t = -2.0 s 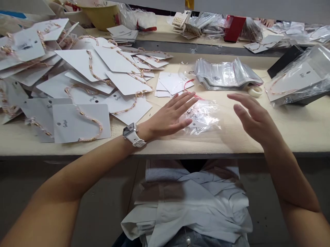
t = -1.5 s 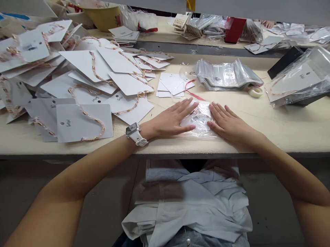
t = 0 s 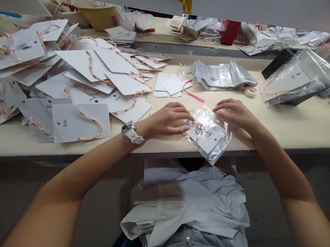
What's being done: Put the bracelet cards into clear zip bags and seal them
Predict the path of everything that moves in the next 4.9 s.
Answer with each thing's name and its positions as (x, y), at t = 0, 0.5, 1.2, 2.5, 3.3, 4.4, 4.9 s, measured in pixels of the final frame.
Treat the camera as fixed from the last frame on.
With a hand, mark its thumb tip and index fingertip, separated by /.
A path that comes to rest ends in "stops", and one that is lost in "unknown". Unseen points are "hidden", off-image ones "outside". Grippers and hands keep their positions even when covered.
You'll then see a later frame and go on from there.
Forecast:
bracelet card in clear zip bag: (208, 134) (214, 141) (204, 121) (197, 99) (207, 80) (287, 77) (281, 79)
left hand: (190, 128)/(196, 124) (200, 140)/(204, 134) (190, 101)/(191, 104) (195, 89)/(191, 91) (184, 75)/(194, 94) (175, 74)/(185, 73) (173, 95)/(169, 89)
right hand: (216, 113)/(212, 113) (213, 116)/(212, 119) (203, 102)/(203, 102) (211, 85)/(207, 86) (223, 71)/(221, 73) (302, 71)/outside (242, 73)/(246, 58)

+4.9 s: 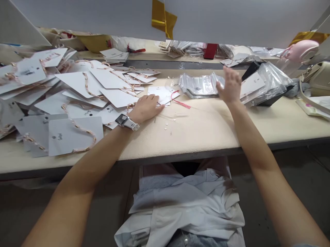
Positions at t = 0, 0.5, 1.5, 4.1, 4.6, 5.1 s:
blank white display card: (161, 94) (162, 86) (175, 108) hidden (146, 88) (155, 86)
clear zip bag: hidden hidden (205, 82) (180, 120) (175, 112) (173, 103)
left hand: (163, 104)/(159, 99) (154, 87)/(157, 92) (164, 97)/(160, 88) unknown
right hand: (220, 83)/(222, 70) (227, 82)/(222, 79) (221, 80)/(219, 81) (184, 111)/(180, 105) (180, 130)/(176, 128) (182, 109)/(183, 108)

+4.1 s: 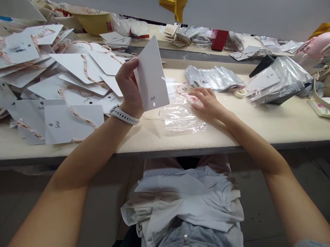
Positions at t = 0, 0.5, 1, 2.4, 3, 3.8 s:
blank white display card: hidden (152, 76) (161, 75) (183, 79) (193, 78) (159, 84)
clear zip bag: (184, 114) (180, 106) (178, 95) (182, 117) stops
right hand: (189, 105)/(186, 98) (186, 124)/(181, 123) (189, 103)/(189, 101) (194, 94)/(192, 88) (199, 83)/(200, 84) (185, 91)/(181, 81)

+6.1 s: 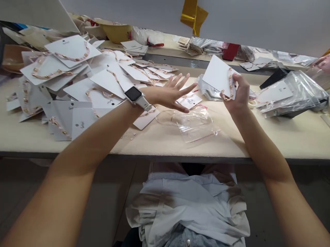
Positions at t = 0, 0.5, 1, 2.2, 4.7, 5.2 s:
white card with peach bracelet: (220, 77) (219, 79) (218, 79) (208, 85) hidden (212, 154)
left hand: (184, 112)/(195, 84) (130, 106)/(146, 94) unknown
right hand: (229, 72)/(228, 78) (228, 73)/(228, 83) (228, 73)/(226, 82) (215, 77)/(217, 82) unknown

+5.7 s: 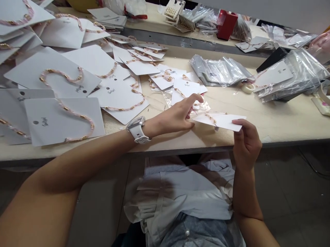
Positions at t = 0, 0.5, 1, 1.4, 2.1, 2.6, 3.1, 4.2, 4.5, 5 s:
clear zip bag: (196, 106) (199, 101) (194, 90) (188, 92) (185, 86) (191, 85) (229, 33) (212, 78) (204, 90) (208, 96)
white card with peach bracelet: (218, 121) (220, 108) (202, 78) (187, 77) (185, 67) (195, 66) outside (208, 98) (203, 100) (207, 104)
left hand: (193, 124)/(203, 107) (193, 104)/(200, 93) (185, 80)/(191, 82) (188, 78)/(184, 79) (183, 69)/(180, 67) (193, 67)/(190, 57) unknown
right hand: (234, 130)/(231, 123) (233, 100)/(224, 97) (207, 58)/(203, 64) (198, 69)/(189, 63) (193, 96)/(194, 97) (195, 78)/(195, 81) outside (234, 45)/(244, 41) (217, 77)/(221, 74) (217, 77)/(216, 75)

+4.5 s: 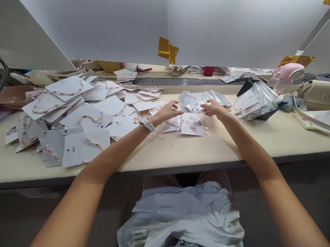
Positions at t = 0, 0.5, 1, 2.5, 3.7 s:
clear zip bag: (192, 117) (193, 122) (191, 120) (181, 130) (183, 131)
white card with peach bracelet: (192, 124) (193, 128) (195, 128) (183, 135) (183, 133)
left hand: (185, 114)/(180, 104) (180, 110)/(177, 96) (174, 97)/(187, 101) (177, 113)/(182, 103) (165, 100)/(167, 96)
right hand: (200, 106)/(206, 102) (196, 109)/(197, 106) (193, 107)/(192, 91) (177, 101)/(177, 105) (239, 84)/(233, 82)

